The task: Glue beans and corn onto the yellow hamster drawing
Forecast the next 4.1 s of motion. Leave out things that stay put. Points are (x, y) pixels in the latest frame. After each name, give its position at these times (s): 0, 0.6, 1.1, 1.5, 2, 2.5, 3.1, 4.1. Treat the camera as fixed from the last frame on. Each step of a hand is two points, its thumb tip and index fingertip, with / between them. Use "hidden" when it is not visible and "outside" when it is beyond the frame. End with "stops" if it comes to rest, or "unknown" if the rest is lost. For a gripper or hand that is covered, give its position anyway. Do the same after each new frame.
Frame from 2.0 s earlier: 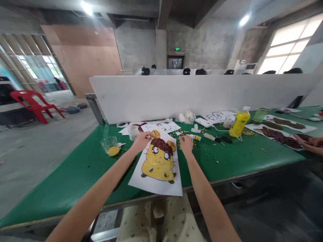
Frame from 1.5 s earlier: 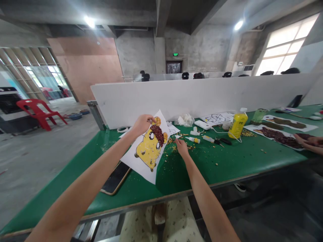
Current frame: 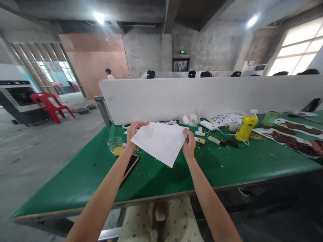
paper with yellow hamster seed mosaic: (160, 141) (161, 139) (167, 157) (166, 169) (167, 172) stops
left hand: (147, 128)/(147, 125) (145, 121)/(148, 120) (147, 142)/(151, 140) (150, 154)/(153, 147) (157, 178)/(164, 171) (157, 178)/(163, 171) (154, 174)/(162, 169) (155, 174)/(162, 171)
right hand: (186, 137)/(183, 131) (177, 138)/(176, 140) (180, 141)/(179, 145) (184, 160)/(184, 156) (169, 153)/(166, 156) (171, 148)/(167, 149) (167, 160)/(163, 161) (167, 163)/(164, 165)

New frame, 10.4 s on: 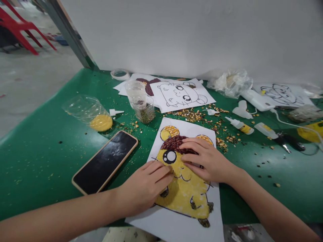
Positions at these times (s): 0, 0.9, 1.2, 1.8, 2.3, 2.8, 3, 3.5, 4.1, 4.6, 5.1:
paper with yellow hamster seed mosaic: (181, 174) (182, 174) (182, 174) (182, 174) (182, 174) (182, 174) (182, 174) (182, 174) (182, 174) (182, 174) (189, 179)
left hand: (163, 184)/(174, 178) (164, 184)/(174, 178) (163, 183)/(174, 178) (163, 183)/(174, 178) (162, 183)/(175, 178) (162, 184)/(174, 178) (162, 183)/(174, 178) (163, 182)/(174, 178) (162, 183)/(175, 178) (162, 183)/(174, 177) (166, 196)/(181, 190)
right hand: (187, 163)/(183, 162) (187, 161)/(184, 164) (186, 162)/(183, 162) (186, 162)/(185, 164) (186, 163)/(183, 162) (185, 160)/(183, 162) (184, 159)/(183, 162) (188, 159)/(183, 160) (200, 145)/(195, 147) (197, 143)/(196, 142) (203, 139)/(196, 138)

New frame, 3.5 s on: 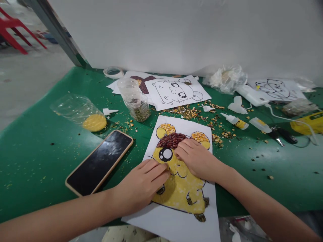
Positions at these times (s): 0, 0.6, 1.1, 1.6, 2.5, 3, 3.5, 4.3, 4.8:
paper with yellow hamster seed mosaic: (178, 171) (178, 171) (178, 171) (184, 176) stops
left hand: (158, 180)/(170, 175) (158, 181)/(170, 175) (158, 181)/(170, 175) (161, 193)/(176, 187) (160, 182)/(174, 174) stops
right hand: (183, 156)/(179, 157) (194, 142)/(190, 144) (192, 140)/(191, 139) (198, 136)/(191, 135) (188, 165)/(188, 170) (190, 165)/(190, 170) (183, 163)/(183, 166) (191, 165)/(184, 165) (190, 160)/(186, 165)

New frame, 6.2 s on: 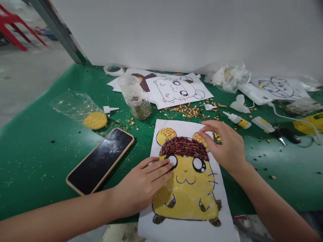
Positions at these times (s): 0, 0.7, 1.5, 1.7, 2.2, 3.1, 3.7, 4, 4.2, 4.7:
right hand: (205, 132)/(201, 124) (188, 163)/(186, 167) (189, 166)/(188, 170) (189, 165)/(189, 169) (189, 163)/(189, 167) (191, 162)/(192, 166) (193, 163)/(195, 168) stops

